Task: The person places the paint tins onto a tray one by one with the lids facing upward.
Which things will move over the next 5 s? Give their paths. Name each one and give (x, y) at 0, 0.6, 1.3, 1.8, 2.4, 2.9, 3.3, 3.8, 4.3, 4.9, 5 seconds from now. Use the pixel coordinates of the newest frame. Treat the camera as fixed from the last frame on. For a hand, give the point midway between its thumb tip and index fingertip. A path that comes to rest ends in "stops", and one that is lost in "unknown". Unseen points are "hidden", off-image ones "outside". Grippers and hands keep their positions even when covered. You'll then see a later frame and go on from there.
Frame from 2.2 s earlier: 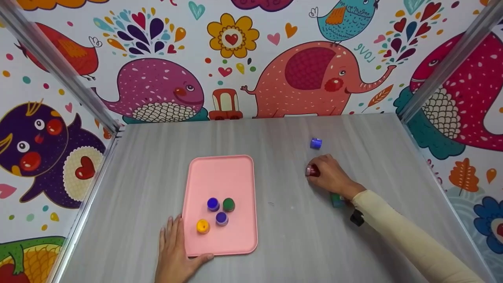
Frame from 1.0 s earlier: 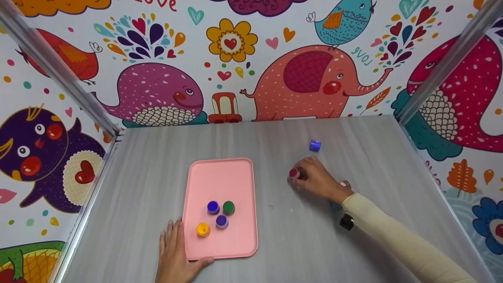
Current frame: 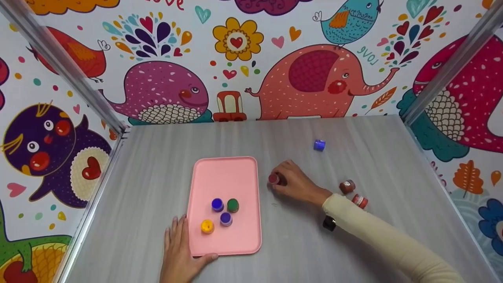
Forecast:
paint tin with dark red lid: (274, 179) (255, 182) (235, 185) (229, 187) stops
right hand: (270, 185) (252, 188) (232, 191) (226, 194) (228, 192) (252, 185) (274, 171) (296, 156) (310, 147) (316, 149) (317, 149)

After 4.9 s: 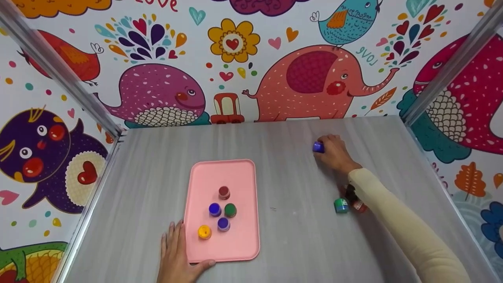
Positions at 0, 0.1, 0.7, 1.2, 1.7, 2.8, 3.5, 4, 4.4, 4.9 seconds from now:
paint tin with light blue lid: (318, 147) (318, 147) (318, 150) (310, 156) (303, 160) (283, 172) (270, 179) (260, 185) (251, 190) (242, 194)
right hand: (315, 151) (316, 151) (315, 156) (309, 162) (300, 165) (281, 178) (269, 186) (258, 191) (249, 196) (241, 200)

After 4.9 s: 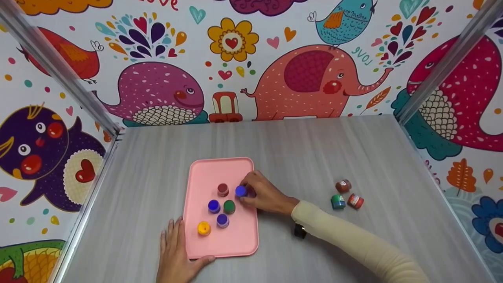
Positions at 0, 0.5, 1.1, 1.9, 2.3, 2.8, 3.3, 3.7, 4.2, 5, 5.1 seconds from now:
paint tin with brown lid: (343, 186) (343, 186) (343, 186) (343, 186) (343, 186) (343, 186) (344, 186) (343, 186) (335, 182) (304, 178) (301, 178)
right hand: (240, 197) (236, 197) (247, 193) (296, 182) (310, 179) (333, 184) (339, 190) (341, 190) (334, 185) (303, 183) (300, 183)

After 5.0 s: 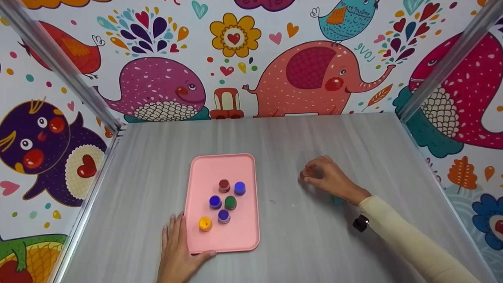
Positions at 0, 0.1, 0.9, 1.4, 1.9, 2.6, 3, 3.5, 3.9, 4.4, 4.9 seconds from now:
paint tin with brown lid: (306, 175) (302, 175) (276, 173) (262, 172) (249, 173) (239, 175) stops
right hand: (304, 180) (301, 179) (275, 178) (259, 178) (247, 179) (235, 179) (233, 178) (249, 173) (269, 173) (288, 182) (310, 187)

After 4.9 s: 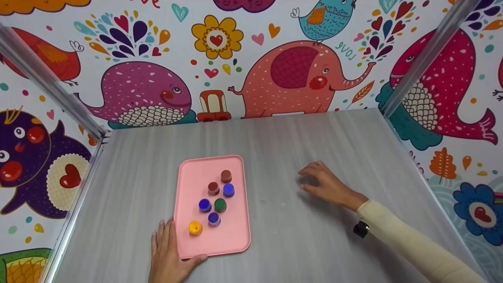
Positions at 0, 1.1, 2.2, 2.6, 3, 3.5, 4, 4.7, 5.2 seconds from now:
paint tin with bright green lid: hidden (328, 195) (303, 196) (285, 200) (264, 205) (245, 207) (235, 212) stops
right hand: (299, 185) (326, 199) (301, 200) (284, 203) (262, 207) (242, 212) (233, 214) (245, 205) (270, 199)

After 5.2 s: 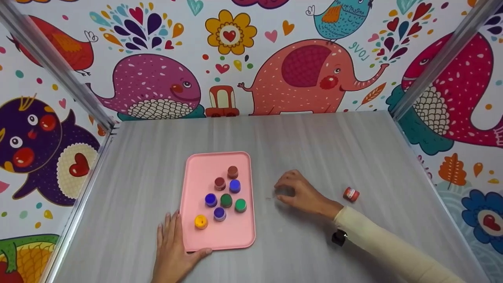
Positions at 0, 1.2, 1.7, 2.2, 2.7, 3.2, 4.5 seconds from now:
paint tin with orange-red lid: (351, 194) hidden (351, 193) (352, 194) (351, 194) (342, 195) (292, 208)
right hand: (276, 197) (330, 191) (348, 195) (351, 201) (351, 201) (341, 202) (290, 214)

